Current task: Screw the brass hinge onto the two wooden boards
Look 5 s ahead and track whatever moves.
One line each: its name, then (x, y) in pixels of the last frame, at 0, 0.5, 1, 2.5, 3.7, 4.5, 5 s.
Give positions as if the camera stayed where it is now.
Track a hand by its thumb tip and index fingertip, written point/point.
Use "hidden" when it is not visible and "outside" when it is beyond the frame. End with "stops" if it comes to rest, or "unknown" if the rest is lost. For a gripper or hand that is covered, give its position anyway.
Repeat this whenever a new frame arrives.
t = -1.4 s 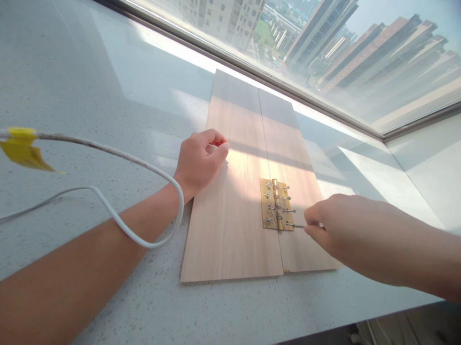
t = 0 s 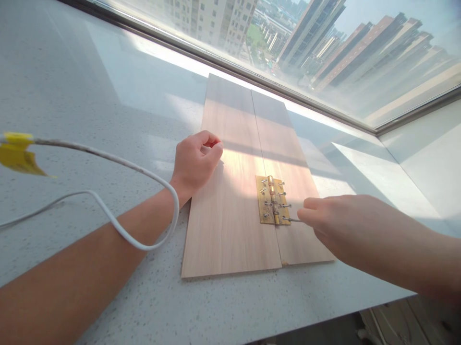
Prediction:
small black-handled screwdriver: (303, 221) (304, 219) (307, 222) hidden (342, 176) (333, 185) (339, 185)
right hand: (331, 228)/(327, 239) (315, 220)/(322, 231) (324, 229)/(326, 240) unknown

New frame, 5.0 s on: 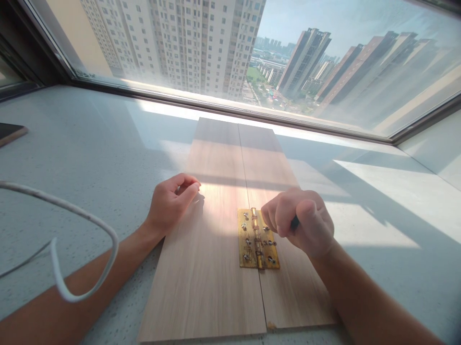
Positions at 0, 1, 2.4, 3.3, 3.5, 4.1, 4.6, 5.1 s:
small black-handled screwdriver: (288, 225) (284, 227) (302, 236) (299, 243) (299, 244) (293, 235) (309, 240) (318, 257)
left hand: (196, 185)/(199, 191) (309, 237)/(308, 235) (322, 204)/(281, 234) (321, 216)/(282, 246) (331, 226)/(283, 248) (319, 201)/(295, 235) (340, 221)/(288, 246) (352, 246)/(301, 271)
right hand: (303, 200)/(287, 244) (300, 231)/(294, 176) (326, 222)/(314, 222) (318, 228)/(311, 239) (315, 226)/(309, 239) (323, 227)/(314, 237) (318, 234)/(312, 245) (317, 238)/(313, 250)

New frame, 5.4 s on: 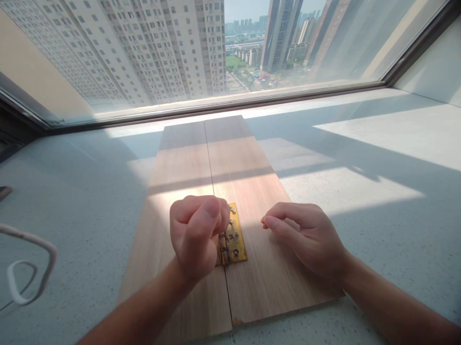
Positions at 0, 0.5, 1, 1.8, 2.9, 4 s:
small black-handled screwdriver: (209, 230) (207, 224) (210, 224) (156, 206) (203, 225) (264, 211)
left hand: (220, 199)/(202, 236) (197, 188)/(217, 229) (234, 193)/(207, 228) (185, 190)/(162, 221) (244, 306)/(242, 304) (157, 219)/(163, 199)
right hand: (268, 218)/(267, 233) (275, 206)/(274, 220) (275, 203)/(274, 216) (282, 186)/(281, 174) (263, 200)/(257, 232) (257, 210)/(262, 218)

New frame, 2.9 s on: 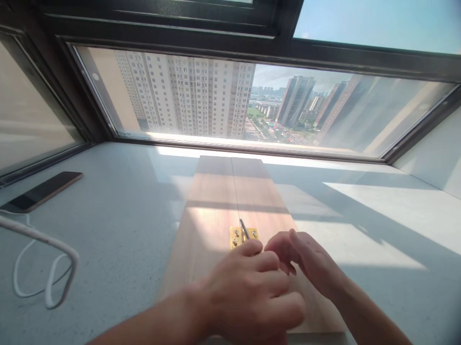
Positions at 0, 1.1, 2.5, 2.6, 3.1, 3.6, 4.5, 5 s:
small black-handled screwdriver: (247, 236) (282, 243) (269, 206) (255, 208) (247, 217) (269, 213) (263, 220) (264, 214)
left hand: (278, 295)/(275, 297) (195, 227)/(199, 212) (196, 226)/(199, 214) (196, 228)/(199, 215) (196, 231)/(199, 218) (196, 231)/(199, 218) (196, 231)/(198, 218) (265, 233)/(264, 197)
right hand: (290, 228)/(280, 254) (276, 240)/(278, 249) (269, 206)/(269, 203) (257, 206)/(258, 206) (246, 216)/(247, 218) (268, 212)/(271, 215) (257, 219)/(269, 225) (250, 216)/(269, 221)

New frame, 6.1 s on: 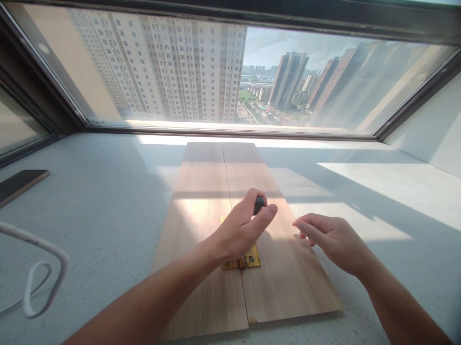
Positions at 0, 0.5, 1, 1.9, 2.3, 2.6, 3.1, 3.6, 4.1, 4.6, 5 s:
small black-handled screwdriver: (257, 207) (254, 206) (259, 202) (258, 204) (261, 204) (258, 202) (253, 205) (266, 204) (263, 209) (259, 207) (256, 207)
left hand: (272, 203)/(267, 210) (267, 186)/(253, 208) (281, 193)/(271, 208) (294, 192)/(262, 211) (292, 192)/(270, 215) (286, 189)/(260, 209) (281, 181)/(257, 207) (301, 190)/(273, 209) (291, 193)/(264, 216) (297, 198)/(259, 211) (289, 186)/(251, 203)
right hand: (295, 222)/(298, 236) (293, 225)/(295, 239) (290, 231)/(290, 240) stops

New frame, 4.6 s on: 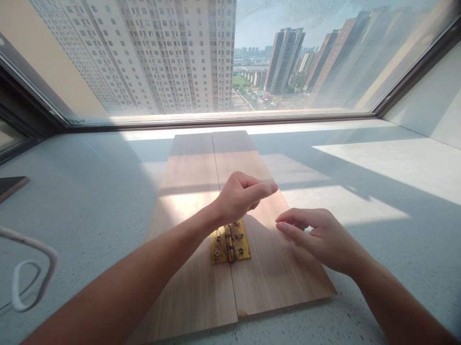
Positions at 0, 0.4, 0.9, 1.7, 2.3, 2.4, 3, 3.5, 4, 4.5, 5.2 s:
left hand: (283, 186)/(243, 203) (273, 173)/(234, 195) (268, 172)/(251, 205) (273, 168)/(242, 196) (273, 173)/(248, 201) (281, 178)/(251, 202) (258, 160)/(250, 193) (272, 181)/(246, 203) (273, 178)/(240, 199) (256, 162)/(276, 187) (213, 165)/(223, 161)
right hand: (278, 223)/(278, 233) (280, 221)/(281, 232) (279, 226)/(278, 235) (277, 225)/(278, 234) (278, 229)/(277, 236) (277, 229)/(276, 236) (278, 230)/(277, 238) (278, 229)/(278, 237) (353, 181)/(282, 186) (305, 198)/(269, 194) (251, 203)/(251, 204)

